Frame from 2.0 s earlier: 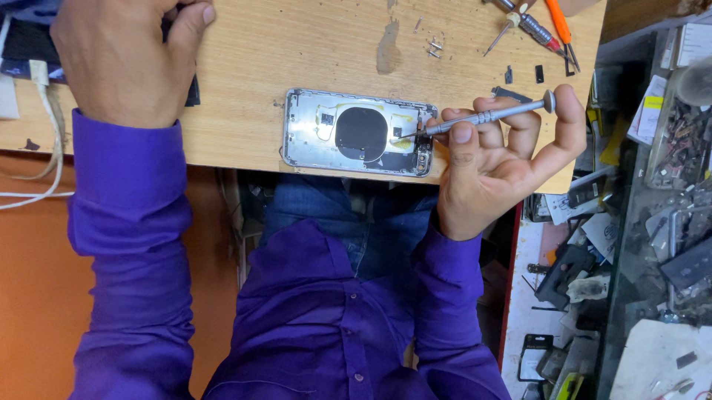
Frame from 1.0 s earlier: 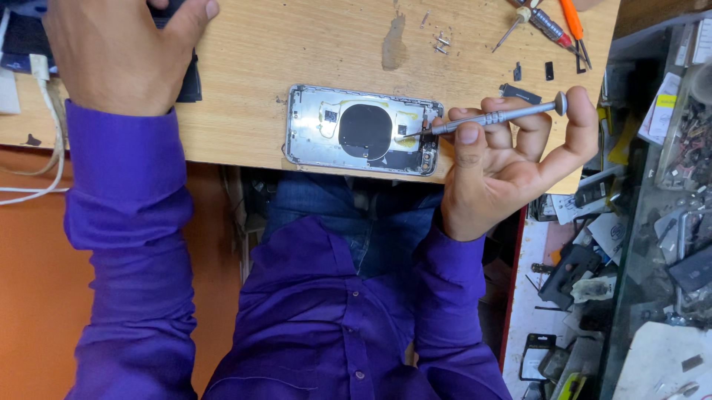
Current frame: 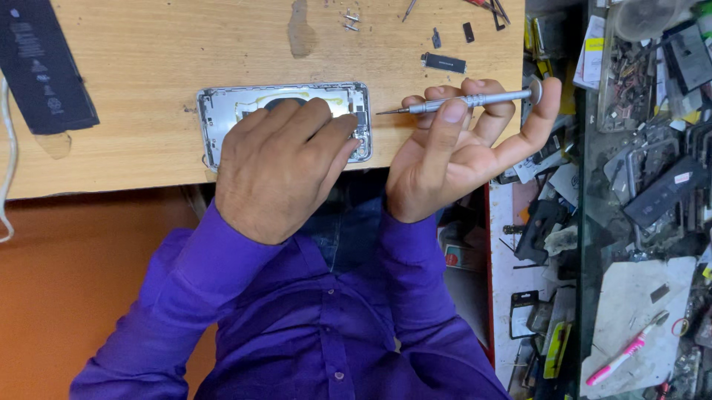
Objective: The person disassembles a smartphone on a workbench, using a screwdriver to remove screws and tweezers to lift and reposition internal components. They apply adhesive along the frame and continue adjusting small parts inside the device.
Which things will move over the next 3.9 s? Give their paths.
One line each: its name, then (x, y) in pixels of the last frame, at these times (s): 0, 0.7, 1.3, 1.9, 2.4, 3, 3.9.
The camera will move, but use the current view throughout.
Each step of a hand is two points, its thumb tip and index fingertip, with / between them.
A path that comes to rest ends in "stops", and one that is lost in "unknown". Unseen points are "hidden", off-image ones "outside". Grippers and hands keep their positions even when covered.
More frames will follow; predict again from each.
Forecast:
opened smartphone housing: (284, 111) (284, 111) (284, 111) (282, 129) (283, 130) (277, 125) (279, 123)
silver precision screwdriver: (465, 102) (458, 105) (443, 103) (453, 113) (453, 107) (443, 180) hidden
small black phone component: hidden (224, 104) outside outside outside outside hidden
left hand: (352, 149)/(347, 128) (239, 102)/(231, 94) (18, 37)/(19, 19) (255, 167)/(214, 89) (258, 174)/(222, 81) (257, 172)/(224, 87) (256, 165)/(233, 96)
right hand: (456, 101)/(546, 95) (446, 106)/(540, 102) (429, 102)/(532, 98) (448, 109)/(547, 105) (450, 113)/(462, 97) (442, 183)/(451, 173) (514, 182)/(517, 174)

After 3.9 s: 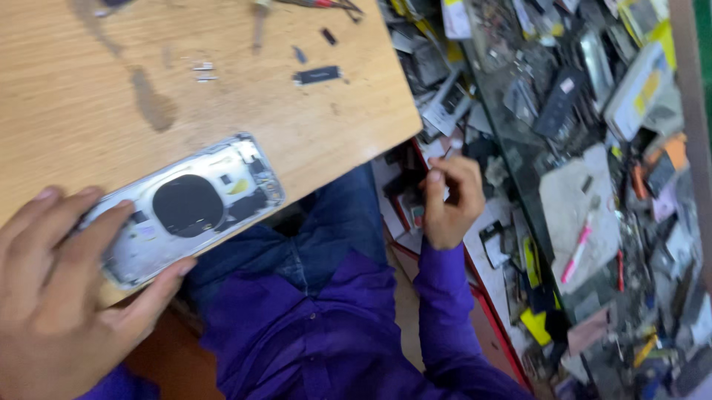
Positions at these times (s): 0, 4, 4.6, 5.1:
metal tweezers: hidden hidden (340, 278) (330, 262)
left hand: (174, 267)/(114, 218) (185, 250)/(121, 208) (304, 301)/(292, 284) (314, 304)/(292, 287)
right hand: (433, 167)/(432, 159) outside (363, 266)/(371, 238) (341, 261)/(342, 225)

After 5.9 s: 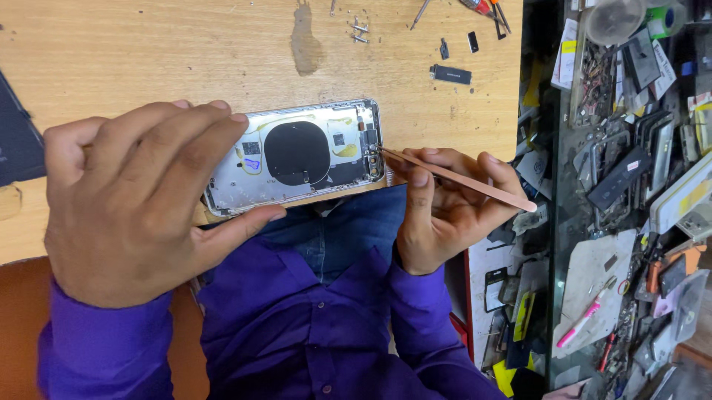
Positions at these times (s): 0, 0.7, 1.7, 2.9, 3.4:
metal tweezers: (461, 180) (457, 176) (455, 168) (461, 144) (466, 133)
left hand: (269, 210)/(232, 124) (269, 217)/(231, 126) (267, 226)/(230, 137) (262, 226)/(234, 148) (263, 224)/(240, 158)
right hand: (423, 167)/(487, 163) (417, 165)/(496, 142) (413, 162)/(455, 164) (421, 142)/(464, 136) (421, 131)/(464, 126)

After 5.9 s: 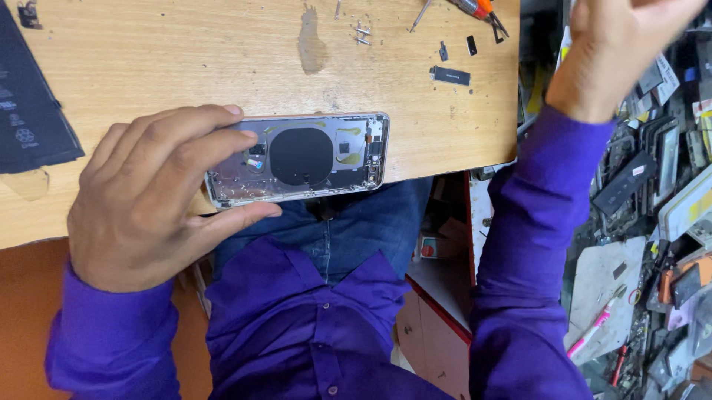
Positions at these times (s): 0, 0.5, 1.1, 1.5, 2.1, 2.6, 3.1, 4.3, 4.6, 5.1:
metal tweezers: hidden hidden hidden (483, 175) (487, 184) (483, 194) (474, 206) (455, 220) (467, 221) (466, 221)
needle-tip squeeze bottle: hidden (480, 174) (463, 161) (464, 154) (470, 159) (468, 170) (459, 182) (440, 195) (452, 194) (451, 192)

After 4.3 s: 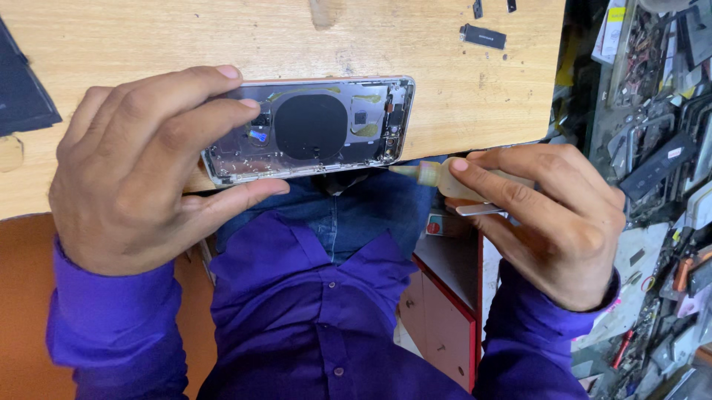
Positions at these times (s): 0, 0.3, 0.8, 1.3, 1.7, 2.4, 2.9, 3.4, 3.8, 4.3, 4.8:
metal tweezers: (481, 209) (495, 211) (494, 211) (501, 212) (519, 193) (525, 194) (543, 163) (517, 138) (512, 136) hidden hidden
needle-tip squeeze bottle: (465, 180) (478, 180) (478, 177) (486, 177) (497, 161) (505, 159) (515, 132) (490, 109) (487, 108) (618, 35) hidden
left hand: (272, 196)/(242, 110) (272, 196)/(242, 110) (272, 195)/(242, 110) (272, 198)/(241, 110) (273, 195)/(239, 109) (273, 198)/(239, 110) (278, 198)/(241, 111) (277, 197)/(238, 107) (280, 195)/(235, 108) (277, 191)/(231, 103) (277, 188)/(231, 97)
right hand: (455, 206)/(460, 158) (466, 205)/(473, 158) (470, 198)/(476, 156) (481, 198)/(486, 158) (484, 183)/(501, 143) (492, 180)/(510, 142) (497, 159)/(524, 120) (488, 144)/(503, 102) (480, 139)/(497, 98) (619, 48)/outside outside

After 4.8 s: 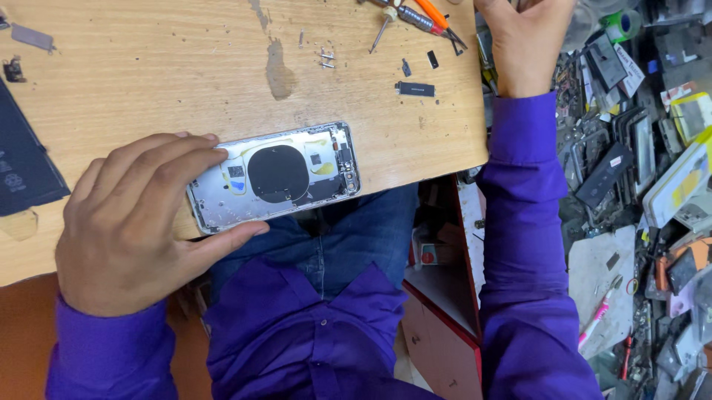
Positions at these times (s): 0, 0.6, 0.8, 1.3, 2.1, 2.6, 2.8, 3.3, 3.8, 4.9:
opened smartphone housing: (274, 176) (278, 183) (279, 189) (280, 191) (279, 191) (279, 190) (278, 191) (279, 191) (280, 191) (277, 199)
metal tweezers: hidden (470, 177) (442, 188) (411, 202) (405, 202) (399, 204) (393, 210) (391, 210) (410, 191) (406, 196)
left hand: (255, 223)/(211, 155) (259, 227)/(225, 157) stops
right hand: outside (479, 172)/(483, 164) (416, 185)/(448, 183) (391, 192)/(428, 193) (388, 193)/(421, 193) (380, 195)/(412, 197) (373, 201)/(403, 203) (371, 199)/(399, 202) (387, 182)/(419, 181) (387, 191)/(419, 189)

